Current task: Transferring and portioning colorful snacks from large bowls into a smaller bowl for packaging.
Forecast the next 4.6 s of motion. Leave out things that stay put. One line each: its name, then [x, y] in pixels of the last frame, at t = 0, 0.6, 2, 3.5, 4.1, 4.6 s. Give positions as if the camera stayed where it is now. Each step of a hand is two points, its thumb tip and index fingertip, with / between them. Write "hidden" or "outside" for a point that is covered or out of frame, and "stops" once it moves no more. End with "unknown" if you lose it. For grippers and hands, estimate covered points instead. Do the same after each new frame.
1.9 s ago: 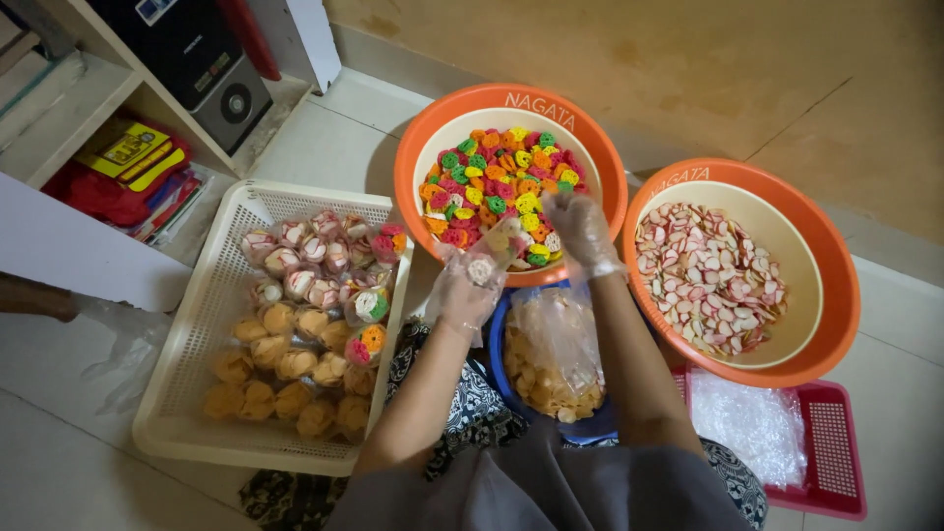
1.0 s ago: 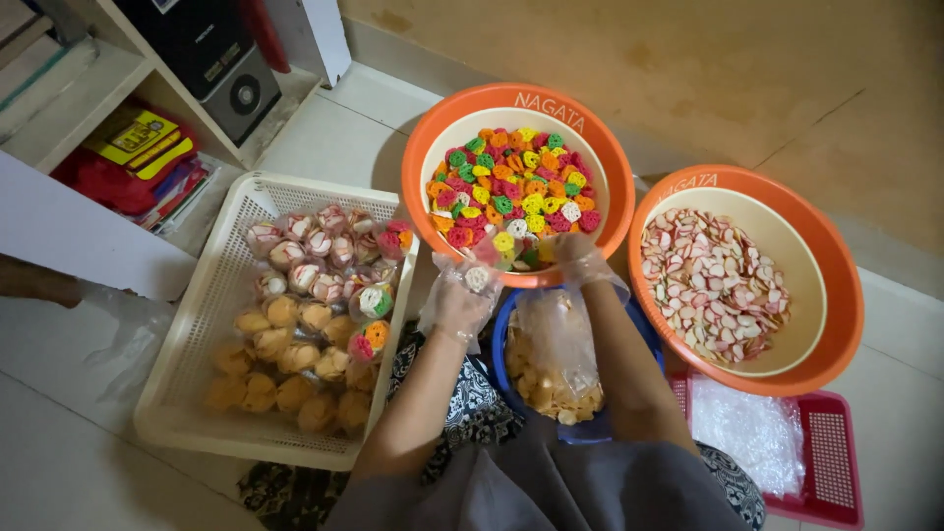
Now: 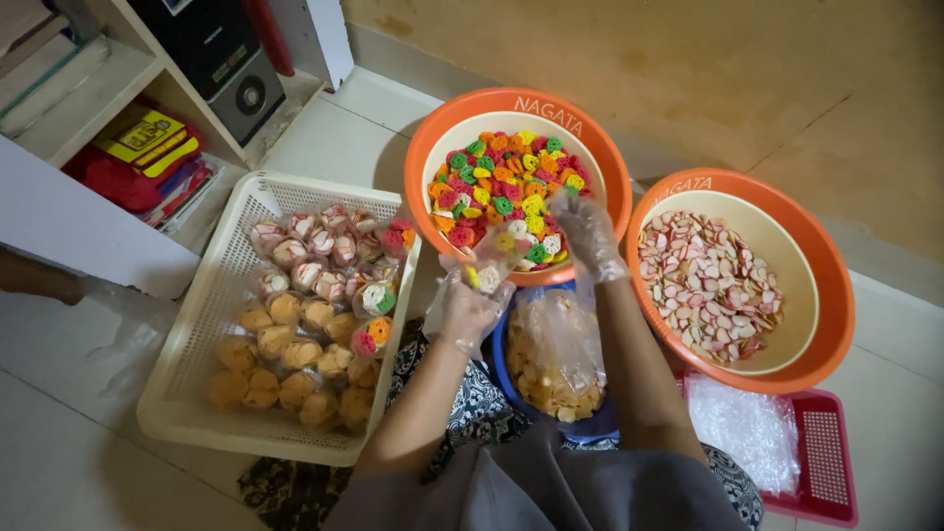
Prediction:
small clear plastic bag of colorful crackers: [488, 270] [475, 269] [470, 265] [470, 268] [458, 264] [475, 272]
left hand: [466, 264]/[482, 265] [447, 262]/[468, 262] [437, 255]/[466, 254] [438, 251]/[464, 256] [423, 255]/[451, 260] [438, 261]/[466, 266]
right hand: [543, 209]/[541, 208] [532, 259]/[535, 256] [517, 246]/[528, 245] [524, 221]/[526, 210] [485, 263]/[485, 254] [512, 230]/[517, 211]

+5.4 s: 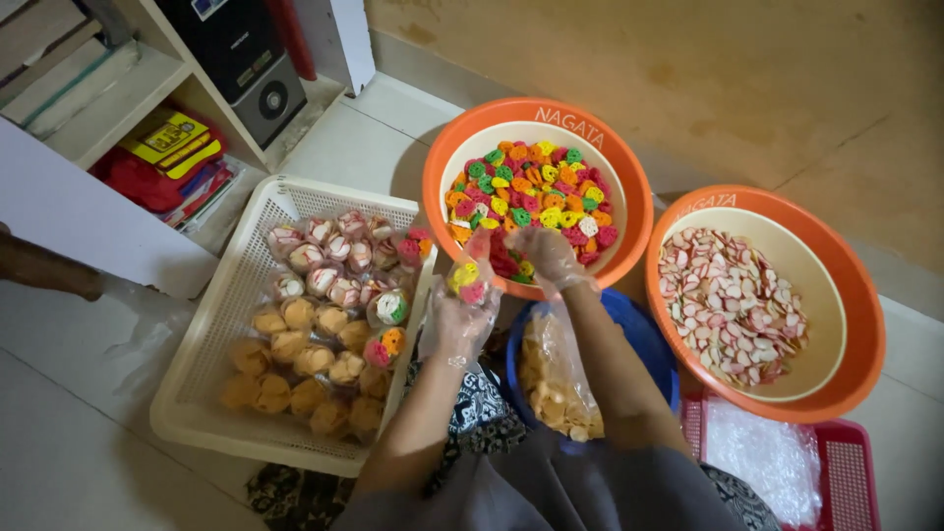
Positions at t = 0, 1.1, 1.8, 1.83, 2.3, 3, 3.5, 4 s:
small clear plastic bag of colorful crackers: [470, 276] [495, 280] [494, 282] [493, 282] [488, 272] [493, 278] [496, 282] [490, 271]
left hand: [442, 270]/[470, 271] [456, 275]/[494, 271] [472, 269]/[491, 276] [471, 270]/[489, 275] [466, 274]/[481, 265] [480, 270]/[500, 248] [482, 284]/[493, 276] [479, 282]/[489, 275]
right hand: [512, 239]/[510, 238] [531, 235]/[534, 207] [521, 263]/[501, 245] [522, 257]/[504, 240] [504, 241]/[505, 238] [530, 222]/[539, 211] [518, 269]/[519, 267] [579, 205]/[574, 201]

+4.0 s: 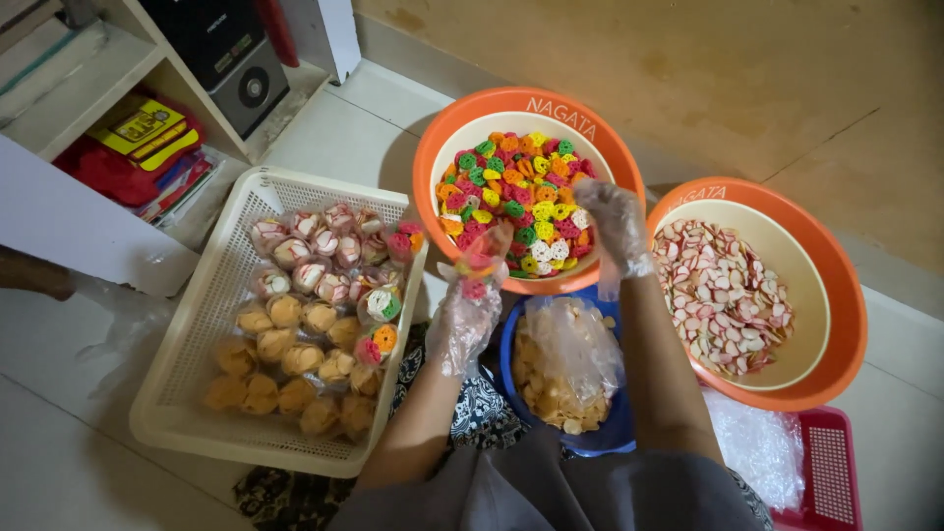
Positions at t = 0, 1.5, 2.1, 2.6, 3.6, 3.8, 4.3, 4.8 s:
small clear plastic bag of colorful crackers: [479, 265] [491, 268] [491, 271] [483, 261] [489, 270] stops
left hand: [469, 277]/[479, 270] [472, 275]/[476, 273] [464, 268]/[483, 256] [465, 265]/[478, 264] [466, 272]/[480, 263] [467, 273]/[481, 266] [473, 276]/[479, 272] [490, 283]/[516, 261]
right hand: [571, 199]/[566, 194] [545, 237]/[553, 220] [537, 212]/[544, 203] [543, 235]/[543, 227] [527, 239]/[532, 233] [505, 260]/[509, 249] [520, 249]/[513, 246] [562, 237]/[554, 233]

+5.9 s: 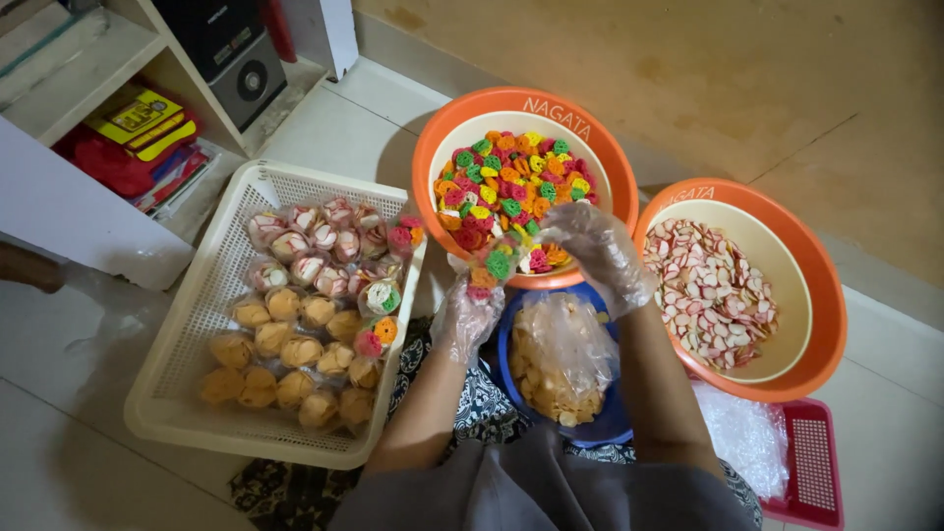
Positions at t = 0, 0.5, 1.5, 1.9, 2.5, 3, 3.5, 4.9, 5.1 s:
left hand: [469, 266]/[484, 261] [506, 299]/[485, 284] [494, 303]/[485, 282] [504, 302]/[485, 277] [506, 297]/[480, 273] [487, 283]/[484, 287] [463, 265]/[474, 263] stops
right hand: [528, 235]/[538, 213] [509, 243]/[495, 244] [541, 272]/[531, 263] [532, 238]/[534, 221] [515, 256]/[510, 249] [564, 230]/[549, 228] [533, 253]/[546, 258] [535, 261]/[534, 257] [534, 266]/[534, 260]

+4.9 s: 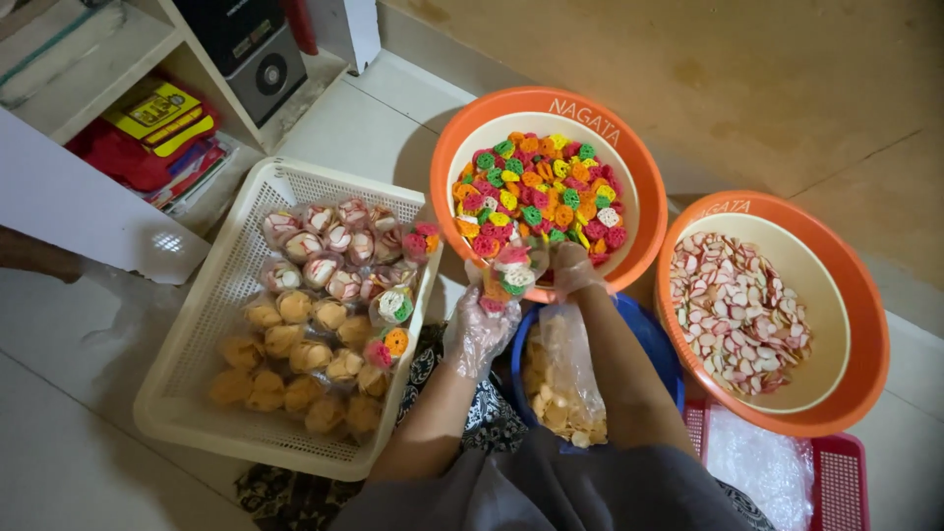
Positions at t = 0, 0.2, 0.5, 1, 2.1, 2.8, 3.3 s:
small clear plastic bag of colorful crackers: [509, 276] [510, 275] [510, 275] [513, 287] [516, 338] [509, 358] [480, 365]
left hand: [483, 270]/[494, 268] [484, 272]/[493, 270] [486, 279]/[496, 276] [493, 285]/[508, 277] [498, 316]/[517, 320] [497, 349]/[508, 343] [460, 334]/[462, 322]
right hand: [556, 270]/[555, 265] [554, 273]/[555, 266] [562, 236]/[564, 222] [532, 271]/[528, 258] [544, 331]/[540, 307] [541, 357]/[520, 354] [500, 337]/[496, 350]

